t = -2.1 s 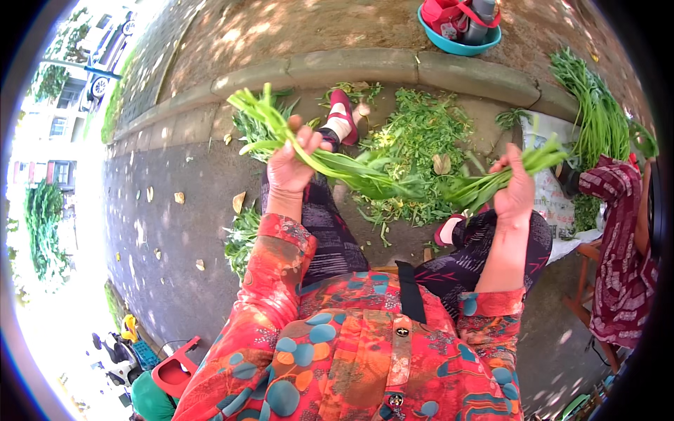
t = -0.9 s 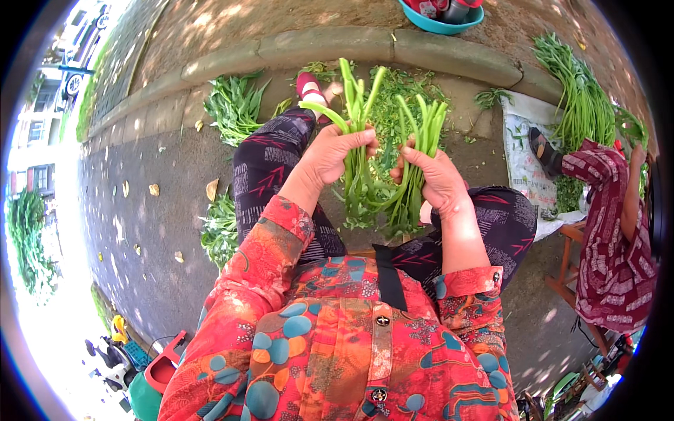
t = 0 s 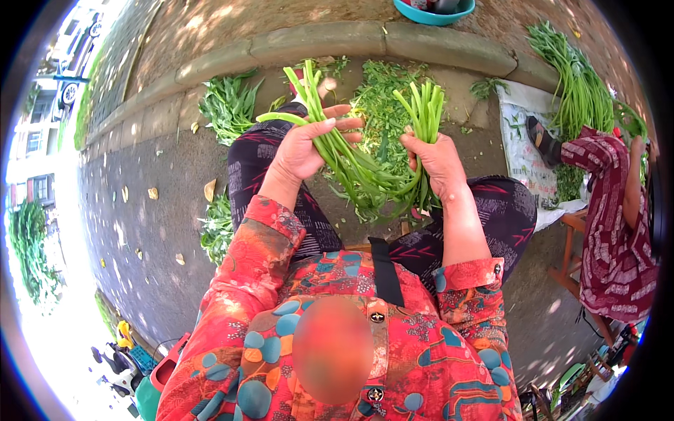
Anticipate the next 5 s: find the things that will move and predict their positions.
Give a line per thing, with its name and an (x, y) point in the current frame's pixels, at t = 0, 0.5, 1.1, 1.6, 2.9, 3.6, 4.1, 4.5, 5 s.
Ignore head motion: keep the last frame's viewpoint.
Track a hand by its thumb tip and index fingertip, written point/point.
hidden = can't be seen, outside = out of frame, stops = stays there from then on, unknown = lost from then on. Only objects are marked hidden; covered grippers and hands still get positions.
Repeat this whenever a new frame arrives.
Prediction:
bunch of green water spinach stalks: (381, 168) (381, 166) (384, 156) (364, 154) (398, 144) (410, 159) (433, 151) (411, 144) (406, 147)
left hand: (331, 121)/(348, 109) (355, 127)/(368, 117) (376, 124)/(372, 116) (313, 102)/(317, 96) (408, 152)/(409, 137) (352, 123)/(362, 120) (310, 115)/(315, 106) (406, 131)/(410, 125) (398, 135)/(398, 133)
right hand: (402, 137)/(405, 137) (392, 139)/(395, 142) (397, 131)/(397, 133) (461, 112)/(462, 112) (394, 137)/(394, 128) (421, 123)/(415, 125) (443, 114)/(441, 114) (422, 116)/(406, 119) (398, 134)/(389, 127)

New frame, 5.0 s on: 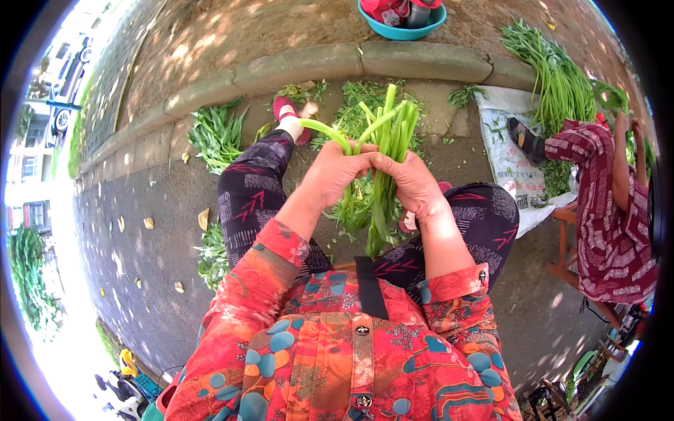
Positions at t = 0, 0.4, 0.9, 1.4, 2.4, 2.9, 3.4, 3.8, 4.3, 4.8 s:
bunch of green water spinach stalks: (383, 166) (382, 170) (375, 173) (366, 178) (378, 162) (374, 166) (374, 164) (365, 173) (371, 172) (352, 170)
left hand: (375, 156)/(376, 153) (343, 134)/(347, 137) (333, 132)/(349, 135) (370, 166)/(379, 164) (357, 145)/(367, 179) (369, 155)/(368, 184) (381, 138)/(383, 153) (379, 147)/(383, 161) (349, 150)/(381, 153) (344, 173)/(377, 164)
right hand: (374, 155)/(367, 149) (380, 153)/(369, 152) (377, 148)/(361, 149) (368, 167)/(354, 172) (369, 149)/(366, 148) (368, 152)/(364, 152) (369, 151)/(362, 147) (362, 164)/(351, 157) (369, 163)/(357, 156) (332, 164)/(339, 159)

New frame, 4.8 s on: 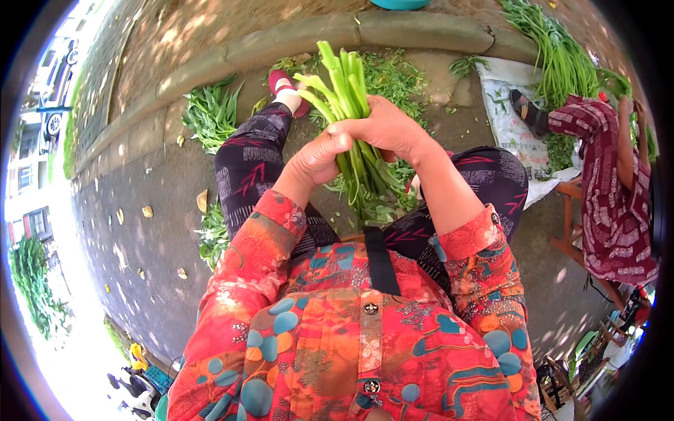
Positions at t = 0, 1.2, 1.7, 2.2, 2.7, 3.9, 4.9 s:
bunch of green water spinach stalks: (356, 135) (290, 115) (288, 114) (277, 119) (271, 121) (278, 122) (282, 121)
left hand: (349, 136)/(382, 128) (247, 90)/(279, 76) (275, 88)/(283, 86) (276, 89)/(278, 93) (246, 86)/(265, 88) (262, 87)/(264, 90) (274, 88)/(273, 92)
right hand: (334, 128)/(341, 125) (364, 153)/(361, 149) (378, 134)/(375, 135) (380, 129)/(377, 134) (377, 130)/(376, 135) (379, 127)/(374, 117) (386, 128)/(382, 127)

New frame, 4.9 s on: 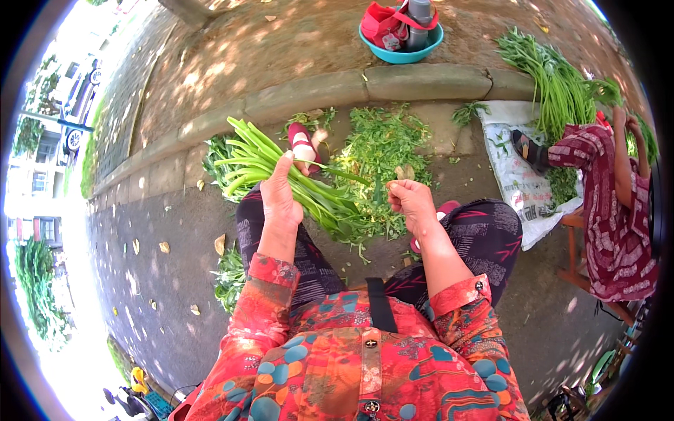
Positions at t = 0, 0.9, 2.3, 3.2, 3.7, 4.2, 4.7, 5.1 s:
bunch of green water spinach stalks: (297, 183) (302, 183) (305, 179) (301, 180) (322, 177) (347, 190) (328, 188) (317, 182)
left hand: (289, 153)/(289, 156) (299, 156)/(298, 159) (309, 156)/(307, 157) (312, 163)/(307, 158) (338, 170)/(332, 161) (375, 189)/(373, 187) (337, 172)/(338, 169) (318, 162)/(319, 159)
right hand: (390, 186)/(387, 185) (381, 188)/(378, 192) (375, 190)/(372, 189) (390, 186)/(389, 190) (406, 168)/(404, 160) (336, 131)/(341, 124) (395, 147)/(392, 150) (397, 181)/(393, 177)

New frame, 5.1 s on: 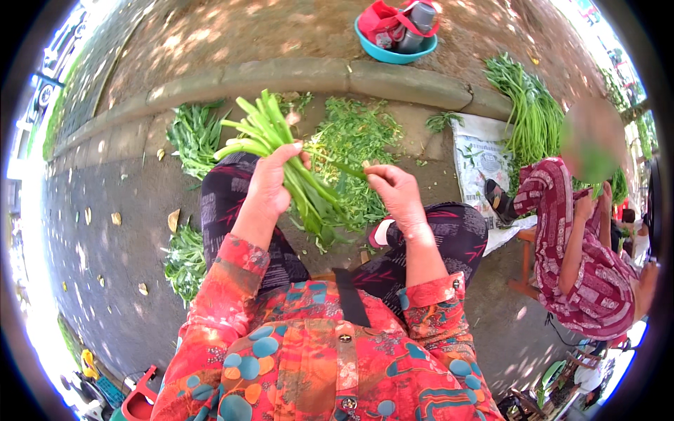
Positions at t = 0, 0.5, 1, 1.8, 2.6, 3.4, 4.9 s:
bunch of green water spinach stalks: (291, 166) (293, 183) (283, 165) (269, 165) (280, 168) (285, 167) (288, 172)
left hand: (295, 145)/(295, 143) (287, 149)/(288, 148) (295, 147)/(291, 145) (280, 148)/(275, 143) (296, 154)/(291, 150) (301, 159)/(295, 152) (305, 160)/(299, 154)
right hand: (371, 175)/(366, 170) (347, 183)/(346, 181) (364, 179)/(360, 181) (360, 187)/(360, 183) (351, 183)/(348, 182) stops

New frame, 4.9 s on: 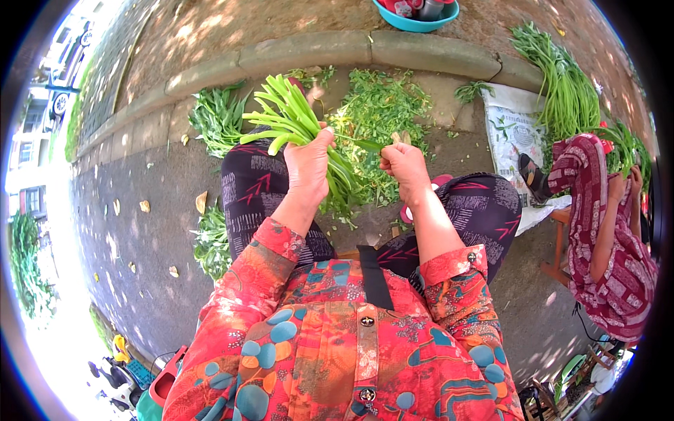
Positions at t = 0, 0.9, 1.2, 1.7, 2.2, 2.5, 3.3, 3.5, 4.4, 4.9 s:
bunch of green water spinach stalks: (312, 143) (315, 150) (318, 148) (299, 147) (298, 134) (302, 120) (306, 129) (312, 128) (299, 127) (300, 129)
left hand: (329, 130)/(323, 124) (297, 119)/(298, 116) (279, 117)/(286, 110) (274, 117)/(280, 111) (295, 107)/(295, 101) (321, 114)/(315, 100) (328, 129)/(323, 117) (335, 130)/(331, 119) (321, 131)/(316, 118) (329, 135)/(324, 123)
right hand: (383, 151)/(381, 157) (409, 134)/(407, 135) (408, 131)/(406, 129) (393, 132)/(393, 166) (260, 302)/(267, 289) (413, 135)/(404, 132) (388, 152)/(384, 159) (391, 146)/(387, 155) (400, 142)/(394, 139) (382, 153)/(378, 156)

